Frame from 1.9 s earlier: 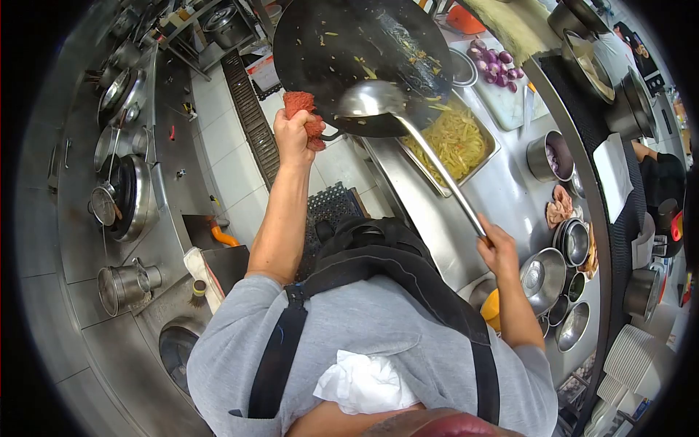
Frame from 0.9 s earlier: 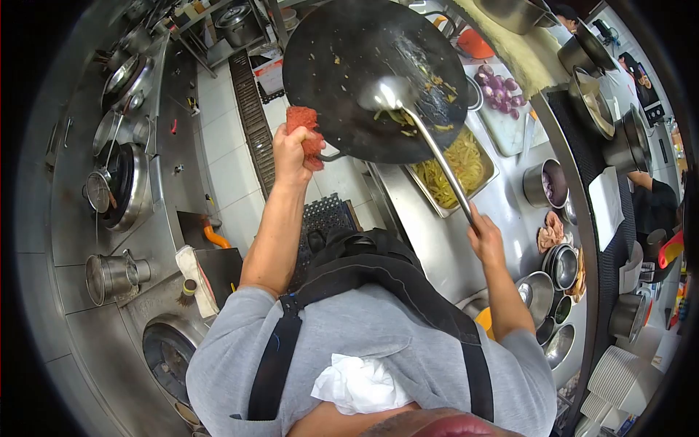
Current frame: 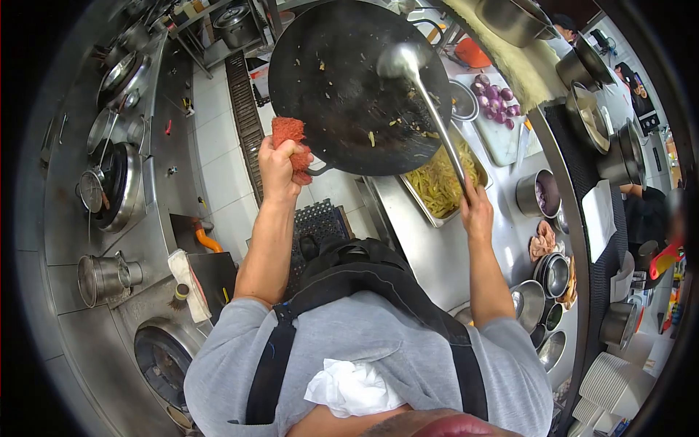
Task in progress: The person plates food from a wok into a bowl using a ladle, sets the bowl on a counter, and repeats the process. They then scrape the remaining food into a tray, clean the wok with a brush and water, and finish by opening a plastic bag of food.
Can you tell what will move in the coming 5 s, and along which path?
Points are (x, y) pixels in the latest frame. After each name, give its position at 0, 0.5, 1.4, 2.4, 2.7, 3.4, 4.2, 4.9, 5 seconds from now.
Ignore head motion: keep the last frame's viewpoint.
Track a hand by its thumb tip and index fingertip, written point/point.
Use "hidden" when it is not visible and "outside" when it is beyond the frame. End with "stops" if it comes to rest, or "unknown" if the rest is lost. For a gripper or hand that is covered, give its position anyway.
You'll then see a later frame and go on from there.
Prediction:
black wok: (359, 87) (352, 81) (356, 84) (253, 174) (251, 191) (249, 216) (240, 218) stops
long steel ladle with wooden grip: (440, 129) (470, 192) (438, 187) (479, 200) (467, 226) (454, 270) (456, 236) (430, 233) (445, 241)
red pot-holder cloth: (293, 143) (294, 132) (292, 130) (215, 247) (210, 264) (206, 284) (199, 286) (198, 293) (198, 291)
left hand: (297, 142)/(292, 130) (299, 132)/(292, 122) (299, 128)/(292, 120) (218, 244)/(216, 239) (213, 261)/(210, 256) (209, 282)/(207, 275) (202, 283)/(202, 279) stops
right hand: (467, 198)/(469, 174) (493, 271)/(496, 250) (479, 261)/(480, 241) (498, 262)/(502, 244) (494, 288)/(496, 268) (453, 329)/(464, 313) (445, 289)/(458, 271) (422, 280)/(430, 261) (431, 289)/(440, 272)

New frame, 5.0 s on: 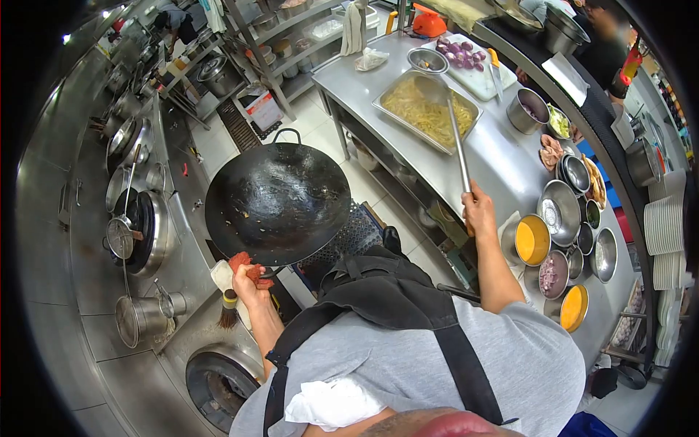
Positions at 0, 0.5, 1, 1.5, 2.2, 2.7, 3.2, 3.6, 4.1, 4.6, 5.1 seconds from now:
black wok: (277, 203) (280, 204) (260, 205) (205, 248) (228, 407) stops
long steel ladle with wooden grip: (459, 147) (454, 163) (385, 141) (249, 201) (190, 363) outside outside outside outside (160, 356) (209, 385)
red pot-holder cloth: (248, 268) (247, 262) (237, 270) (214, 320) (258, 408) (268, 401) (323, 401) (322, 400) (318, 402) (321, 402) (322, 398)
left hand: (248, 262)/(247, 256) (249, 257)/(252, 258) (233, 264)/(234, 261) (209, 320)/(206, 314) (250, 410)/(250, 412) (261, 409)/(264, 404) (317, 400)/(325, 409) (318, 399)/(325, 406) (317, 400)/(322, 409) (318, 395)/(333, 407) (281, 360)/(285, 370)
right hand: (465, 192)/(468, 179) (467, 204)/(470, 191) (406, 228)/(403, 219) (313, 216)/(314, 210) (217, 327)/(214, 327) (210, 434)/(211, 436) outside outside outside (159, 332)/(159, 335) (206, 352)/(203, 358)

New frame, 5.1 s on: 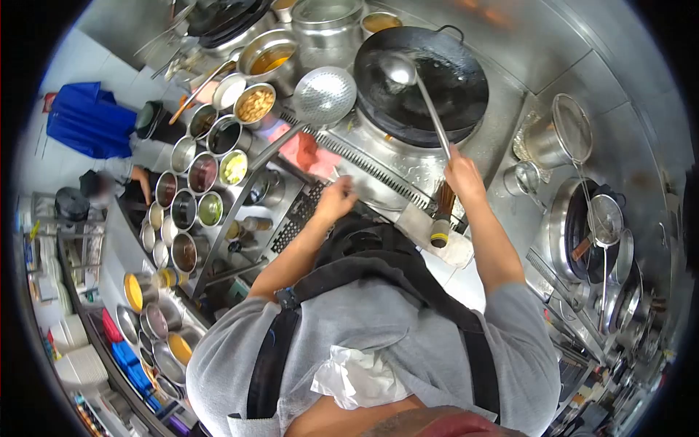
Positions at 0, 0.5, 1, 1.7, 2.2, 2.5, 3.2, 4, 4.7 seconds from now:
long steel ladle with wooden grip: (433, 116) (412, 112) (321, 7) outside (338, 8) (367, 43) (377, 60) (370, 72) (436, 91)
bamboo wok brush: (443, 213) (443, 213) (443, 213) (443, 213) (443, 213) (446, 209) (454, 71) (487, 80) (477, 164)
left hand: (355, 192)/(349, 177) (399, 145)/(404, 142) (316, 43)/(313, 42) outside (297, 13)/(325, 21) (337, 74)/(344, 75) (323, 90)/(336, 83) (310, 127)/(314, 120) (365, 151)/(372, 143)
right hand: (448, 163)/(452, 150) (431, 157)/(432, 145) (457, 276)/(460, 275) (434, 284)/(435, 283) (447, 226)/(459, 221) (439, 228)/(456, 221) (469, 79)/(468, 75) (491, 101)/(501, 90) (490, 189)/(499, 180)

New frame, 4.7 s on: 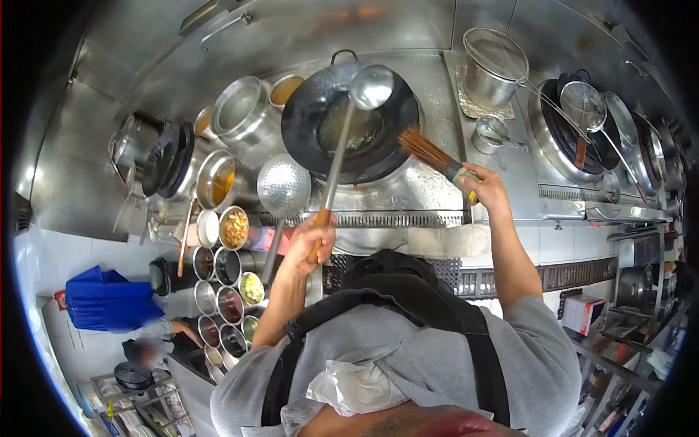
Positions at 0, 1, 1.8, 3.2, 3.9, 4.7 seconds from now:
long steel ladle with wooden grip: (341, 151) (281, 173) (425, 169) (440, 188) stops
bamboo wok brush: (437, 160) (374, 105) (496, 252) (382, 83) (321, 99) (335, 143)
left hand: (330, 229)/(333, 217) (268, 200)/(291, 198) (409, 205)/(408, 195) (303, 241)/(291, 238) stops
right hand: (460, 177)/(463, 161) (388, 120)/(389, 103) (502, 282)/(511, 271) (379, 95)/(382, 83) (327, 109)/(327, 95) (345, 138)/(344, 124)

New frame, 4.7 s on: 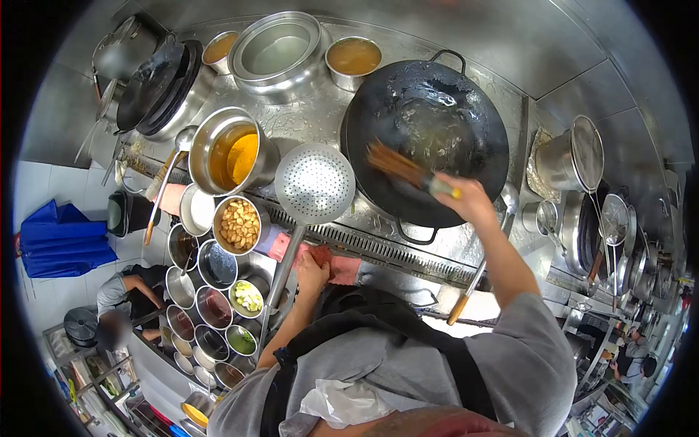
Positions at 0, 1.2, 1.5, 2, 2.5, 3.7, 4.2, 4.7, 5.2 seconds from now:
black wok: (427, 143) (429, 143) (428, 140) (403, 168) (425, 156) (428, 141) stops
long steel ladle with wooden grip: (482, 265) (482, 265) (482, 265) (482, 265) (482, 265) (482, 265) (507, 264) (308, 63) (302, 98)
red pot-holder cloth: (320, 257) (391, 234) (402, 226) (343, 248) (353, 228) (393, 220) (320, 246) (313, 258) (315, 257)
bamboo wok brush: (411, 172) (504, 215) (510, 233) (470, 299) (433, 273) (491, 277) (481, 271) stops
left hand: (325, 260)/(310, 252) (396, 215)/(397, 216) (410, 215)/(409, 210) (350, 242)/(351, 231) (353, 245)/(348, 230) (398, 215)/(393, 209) (330, 248)/(314, 241) (320, 260)/(305, 253) (320, 263)/(307, 251)
right hand: (442, 190)/(443, 168) (526, 229)/(526, 215) (523, 256)/(526, 238) (484, 320)/(492, 298) (452, 294)/(454, 270) (475, 298)/(483, 286) (486, 292)/(490, 285) (331, 92)/(330, 80) (330, 119)/(331, 106)

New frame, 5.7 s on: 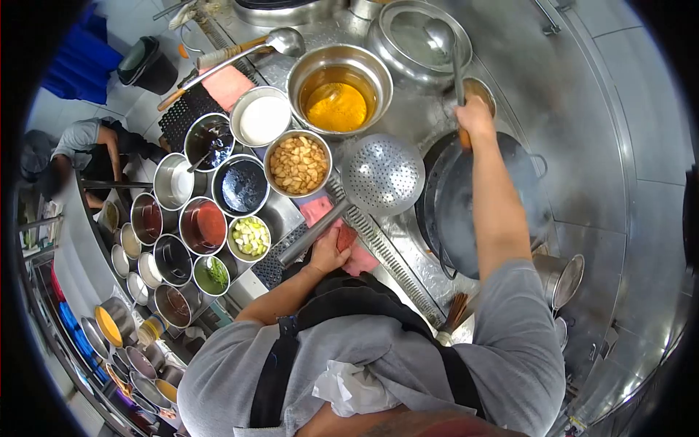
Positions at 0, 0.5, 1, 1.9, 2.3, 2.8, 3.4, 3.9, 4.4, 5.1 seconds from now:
black wok: (486, 205) (486, 205) (486, 205) (487, 209) (483, 205) (484, 202) (485, 200) (485, 199) (482, 197) (512, 248)
long steel ladle with wooden grip: (458, 82) (506, 143) (536, 260) (477, 348) stops
red pot-holder cloth: (345, 237) (345, 237) (345, 234) (437, 248) (436, 197) (444, 176) (444, 178) (442, 178) (431, 201) (460, 286)
bamboo wok brush: (454, 317) (454, 317) (454, 317) (453, 324) (455, 324) (513, 197) (515, 179) (527, 194) (495, 267) (452, 276)
left hand: (349, 245)/(340, 227) (351, 245)/(342, 227) (351, 241)/(342, 219) (449, 248)/(451, 236) (444, 200)/(442, 197) (450, 181)/(447, 178) (445, 185)/(447, 179) (447, 185)/(448, 178) (438, 203)/(442, 196) (456, 290)/(475, 272)
right hand: (463, 105)/(467, 96) (518, 174)/(508, 166) (527, 277)/(527, 261) (447, 347)/(454, 343) (456, 346)/(462, 334) (517, 225)/(524, 216) (512, 210)/(524, 205) (521, 220)/(533, 215) (501, 297)/(506, 286) (467, 318)/(470, 301)

